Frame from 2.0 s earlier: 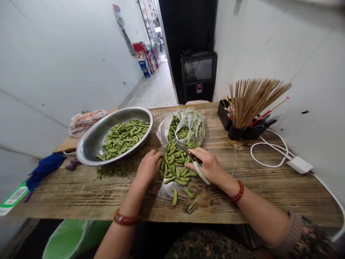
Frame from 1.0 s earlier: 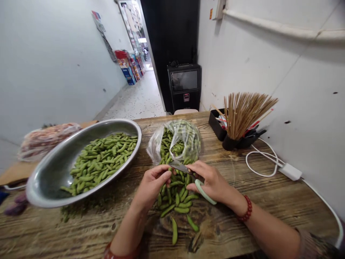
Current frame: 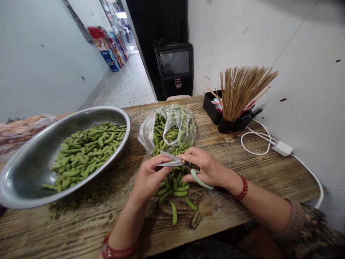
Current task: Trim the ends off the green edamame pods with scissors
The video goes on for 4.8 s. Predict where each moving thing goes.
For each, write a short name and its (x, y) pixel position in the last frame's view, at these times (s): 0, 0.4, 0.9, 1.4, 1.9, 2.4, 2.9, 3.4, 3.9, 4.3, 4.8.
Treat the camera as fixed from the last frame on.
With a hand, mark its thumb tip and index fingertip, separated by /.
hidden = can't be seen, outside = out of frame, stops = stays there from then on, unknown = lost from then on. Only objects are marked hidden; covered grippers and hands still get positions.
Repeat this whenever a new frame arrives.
scissors with mint green handle: (188, 166) (187, 166) (187, 165) (189, 161) (190, 166) (191, 168) (192, 168) (193, 164) (194, 160) (194, 160) (192, 162)
green edamame pod: (166, 168) (164, 165) (162, 160) (160, 156) (166, 157) (168, 158) (168, 159) (148, 156) hidden hidden hidden
left hand: (175, 166)/(177, 163) (174, 166)/(177, 164) (175, 166)/(177, 165) (159, 157)/(156, 155) (165, 162)/(163, 158) (167, 164)/(165, 160) (168, 165)/(166, 161) (147, 155)/(148, 152) (165, 161)/(169, 156) (165, 156)/(166, 155) (160, 156)/(159, 155)
right hand: (183, 183)/(177, 159) (183, 184)/(175, 160) (183, 178)/(176, 160) (182, 176)/(180, 152) (180, 182)/(176, 159) (181, 184)/(176, 161) (181, 180)/(177, 166) (183, 173)/(179, 162) (185, 167)/(181, 157) (185, 167)/(181, 157) (183, 171)/(180, 160)

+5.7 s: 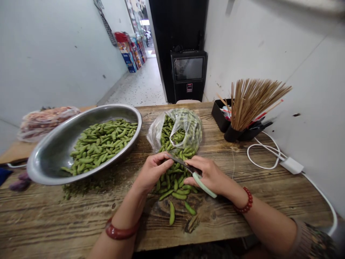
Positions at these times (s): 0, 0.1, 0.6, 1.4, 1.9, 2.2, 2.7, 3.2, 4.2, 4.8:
scissors with mint green handle: (191, 170) (190, 171) (190, 171) (190, 166) (189, 167) (190, 167) (195, 161) (194, 161) (190, 168) (189, 168)
green edamame pod: hidden hidden hidden hidden hidden hidden hidden (171, 165) (164, 162) (166, 163)
left hand: (175, 161)/(175, 163) (176, 163)/(177, 166) (178, 165)/(178, 166) (173, 159)/(175, 157) (176, 162)/(176, 161) (175, 161)/(174, 162) (170, 156)/(171, 159) (177, 166)/(177, 167) (175, 164)/(172, 159) (179, 167)/(176, 165)
right hand: (185, 185)/(184, 171) (185, 185)/(183, 170) (185, 185)/(182, 169) (184, 182)/(182, 159) (185, 182)/(181, 161) (186, 179)/(181, 161) (188, 171)/(187, 155) (187, 171)/(186, 156) (187, 181)/(182, 161) (186, 181)/(181, 161)

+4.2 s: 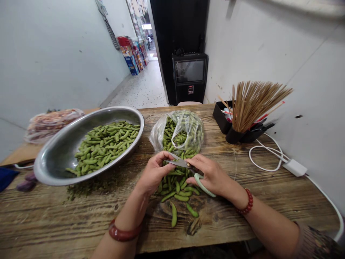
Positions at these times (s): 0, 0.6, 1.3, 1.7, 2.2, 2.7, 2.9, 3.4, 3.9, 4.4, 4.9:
green edamame pod: (167, 163) (169, 164) (167, 165) (167, 163) (169, 158) (169, 161) (169, 162) (163, 156) hidden hidden hidden
left hand: (177, 165)/(174, 160) (181, 168)/(178, 166) (180, 167)/(180, 166) (179, 165)/(179, 165) (174, 161)/(171, 159) (179, 164)/(174, 162) (179, 164)/(175, 163) (164, 155)/(163, 157) (179, 176)/(178, 173) (173, 162)/(172, 164) (174, 162)/(171, 159)
right hand: (189, 182)/(184, 162) (188, 183)/(183, 163) (188, 180)/(183, 163) (187, 180)/(184, 164) (186, 181)/(184, 159) (186, 185)/(183, 161) (186, 184)/(183, 161) (188, 178)/(186, 160) (189, 174)/(188, 159) (188, 174)/(188, 159) (187, 180)/(185, 161)

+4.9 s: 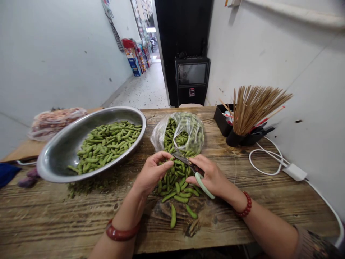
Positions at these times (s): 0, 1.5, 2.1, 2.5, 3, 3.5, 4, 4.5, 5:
green edamame pod: hidden hidden hidden hidden hidden hidden (168, 165) (161, 161) (165, 164)
left hand: (175, 162)/(172, 159) (172, 158)/(169, 158) (175, 160)/(171, 160) (176, 161)/(171, 161) (168, 156)/(166, 158) (171, 163)/(166, 166) (173, 168)/(173, 168) (175, 162)/(172, 160) (179, 166)/(175, 164)

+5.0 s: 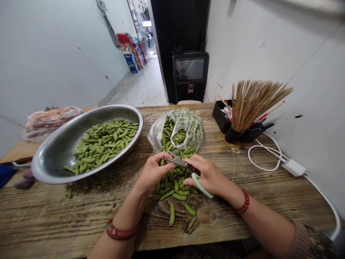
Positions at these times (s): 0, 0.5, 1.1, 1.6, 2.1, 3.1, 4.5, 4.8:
scissors with mint green handle: (190, 168) (190, 169) (193, 165) (191, 166) (191, 164) (191, 167) (196, 160) (197, 160)
right hand: (184, 184)/(181, 162) (185, 183)/(181, 167) (186, 175)/(185, 161) (185, 181)/(182, 159) (186, 178)/(184, 157) (185, 181)/(182, 159) (189, 170)/(189, 155) (189, 169)/(189, 155)

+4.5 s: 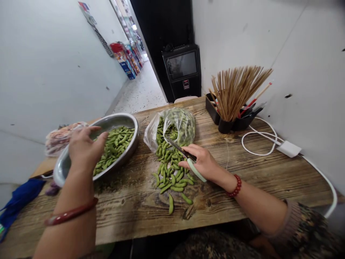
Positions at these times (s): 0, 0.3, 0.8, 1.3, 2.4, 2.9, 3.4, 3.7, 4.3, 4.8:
scissors with mint green handle: (187, 155) (187, 155) (186, 154) (188, 156) (190, 156) (192, 153) (190, 154) (193, 154) (194, 150) (191, 154)
green edamame pod: hidden hidden hidden (164, 150) (173, 154) (177, 156) (178, 157) (180, 155) (180, 158) (170, 149)
right hand: (180, 165)/(179, 151) (180, 164)/(179, 151) (180, 165)/(179, 152) (180, 165)/(179, 151) (182, 160)/(180, 149) (185, 156)/(183, 149) (183, 158)/(181, 151) (186, 157)/(182, 149) (186, 155)/(185, 148) (184, 160)/(182, 148)

